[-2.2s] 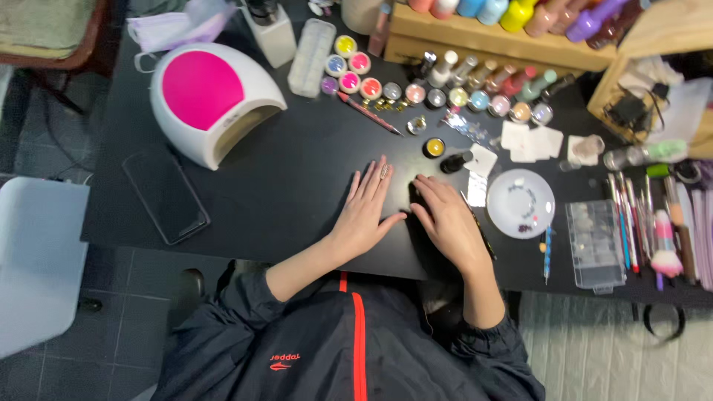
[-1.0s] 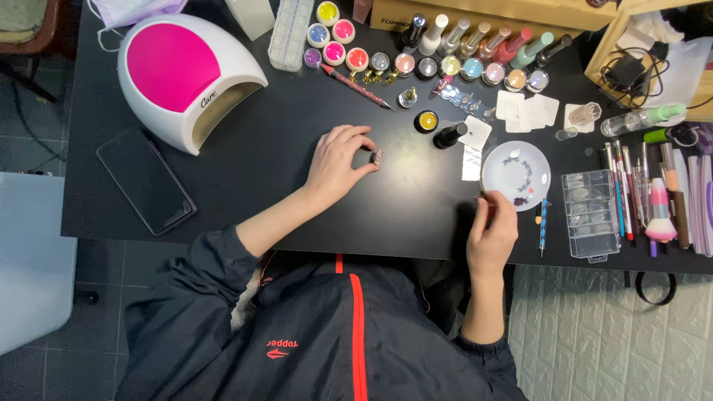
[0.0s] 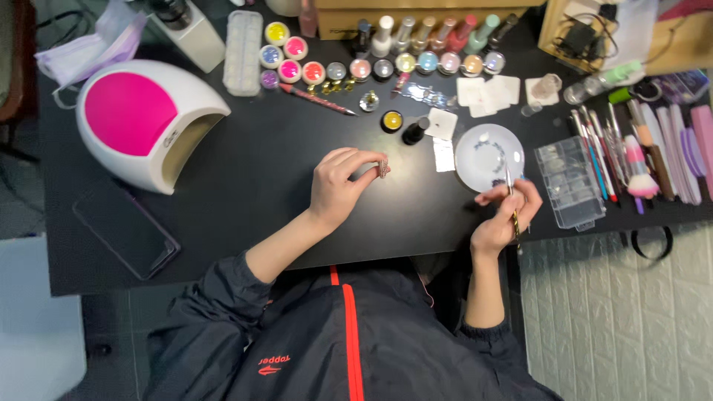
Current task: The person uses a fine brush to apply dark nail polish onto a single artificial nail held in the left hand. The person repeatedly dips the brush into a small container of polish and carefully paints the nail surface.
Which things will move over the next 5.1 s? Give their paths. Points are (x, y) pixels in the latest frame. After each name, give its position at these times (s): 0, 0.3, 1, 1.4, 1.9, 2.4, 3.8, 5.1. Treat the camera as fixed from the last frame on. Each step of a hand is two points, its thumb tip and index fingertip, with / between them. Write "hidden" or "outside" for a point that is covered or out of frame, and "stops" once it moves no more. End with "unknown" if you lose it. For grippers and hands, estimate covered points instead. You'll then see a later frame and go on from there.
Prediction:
patterned artificial nail on a small holder: (383, 168) (405, 179) (405, 185) (404, 185) (403, 184) (403, 186) (368, 94) (352, 106)
black and gold fine nail brush: (514, 208) (555, 205) (546, 176) (546, 177) (547, 179) (553, 182) (499, 135) (446, 169)
left hand: (380, 170)/(382, 161) (397, 180)/(402, 173) (399, 184)/(403, 179) (399, 183)/(403, 178) (399, 183)/(402, 178) (400, 184)/(403, 180) (374, 93)/(387, 83) (354, 101)/(369, 94)
right hand: (518, 197)/(519, 183) (541, 183)/(538, 177) (526, 174)/(519, 175) (527, 175)/(519, 176) (529, 176)/(520, 176) (534, 176)/(526, 177) (479, 109)/(470, 91) (443, 159)/(430, 141)

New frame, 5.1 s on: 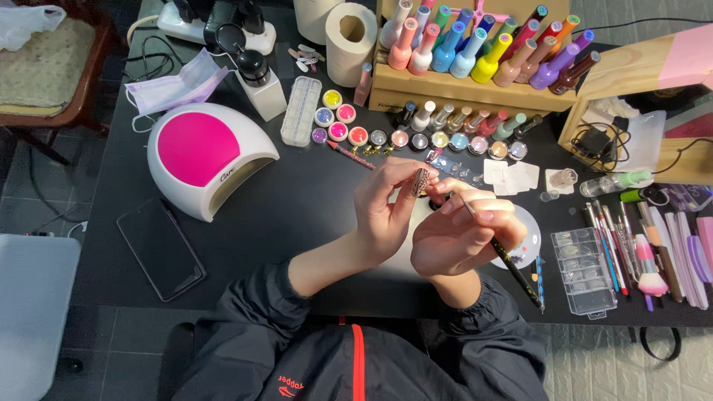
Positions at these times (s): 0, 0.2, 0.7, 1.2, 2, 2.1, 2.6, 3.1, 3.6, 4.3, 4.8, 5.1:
patterned artificial nail on a small holder: (420, 182) (425, 183) (428, 189) stops
black and gold fine nail brush: (498, 248) (499, 248) (506, 257) stops
right hand: (492, 237)/(479, 219) (493, 238)/(477, 221) (493, 243)/(474, 230) (479, 240)/(462, 228) (472, 235)/(458, 223) stops

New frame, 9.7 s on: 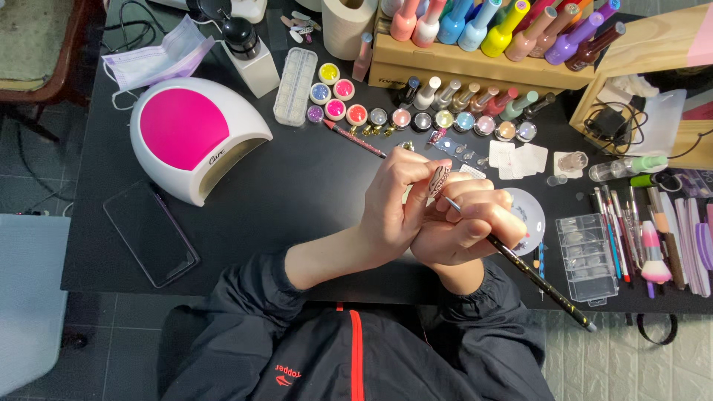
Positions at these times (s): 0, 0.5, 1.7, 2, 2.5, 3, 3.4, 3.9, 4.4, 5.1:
patterned artificial nail on a small holder: (438, 182) (440, 184) (488, 233) (490, 236) (488, 233) (486, 227) (478, 216) (461, 192) (445, 184) (438, 183)
black and gold fine nail brush: (517, 262) (561, 272) (566, 260) (568, 260) (569, 260) (572, 272) (581, 277) (589, 229) (555, 248) (556, 244)
left hand: (428, 178)/(438, 172) (433, 180)/(443, 171) (485, 222)/(497, 219) (485, 225)/(503, 222) (483, 221)/(500, 220) (484, 220)/(497, 215) (477, 217)/(485, 208) (458, 189)/(475, 188) (445, 183)/(461, 176) (427, 177)/(440, 164)
right hand: (484, 229)/(468, 218) (545, 245)/(520, 231) (543, 246)/(533, 250) (545, 246)/(534, 249) (546, 246)/(534, 249) (548, 253)/(539, 255) (558, 245)/(538, 238) (570, 217)/(534, 209) (538, 231)/(510, 216) (523, 226)/(496, 213)

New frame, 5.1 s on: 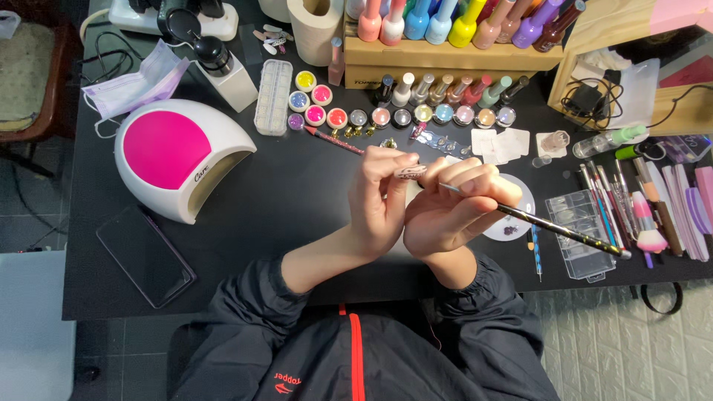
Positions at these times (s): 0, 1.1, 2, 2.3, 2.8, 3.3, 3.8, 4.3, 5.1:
black and gold fine nail brush: (527, 218) (528, 238) (525, 232) (527, 225) (528, 214) stops
left hand: (400, 168)/(410, 154) (409, 171)/(422, 162) (407, 173)/(422, 158) (405, 171)/(420, 154) stops
right hand: (493, 204)/(468, 195) (477, 216)/(456, 206) (468, 211)/(447, 202) (473, 210)/(452, 199) (472, 200)/(449, 193) stops

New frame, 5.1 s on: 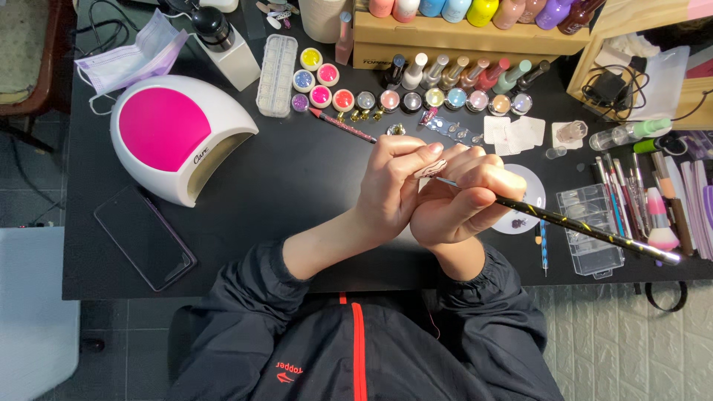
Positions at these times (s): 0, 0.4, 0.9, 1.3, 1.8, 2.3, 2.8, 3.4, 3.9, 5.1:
patterned artificial nail on a small holder: (431, 168) (431, 168) (432, 168) (431, 168) (432, 168) (432, 169) (431, 169) (431, 169) (433, 170) (413, 156)
black and gold fine nail brush: (551, 217) (551, 217) (552, 218) (552, 218) (551, 218) (551, 219) (552, 218) (551, 221) (552, 223) (490, 233)
left hand: (415, 162)/(433, 143) (417, 161)/(433, 142) (417, 161)/(435, 143) (416, 163)/(434, 144) (416, 162)/(434, 143) (417, 162)/(435, 143) (417, 162)/(435, 143) (416, 162)/(435, 143) (418, 163)/(435, 144) (408, 153)/(415, 144)
right hand: (486, 196)/(465, 187) (485, 194)/(464, 187) (486, 194)/(465, 187) (485, 196)/(464, 189) (484, 194)/(465, 187) (485, 194)/(466, 186) (484, 196)/(466, 188) (485, 194)/(467, 186) (491, 199)/(471, 191) (451, 204)/(448, 191)

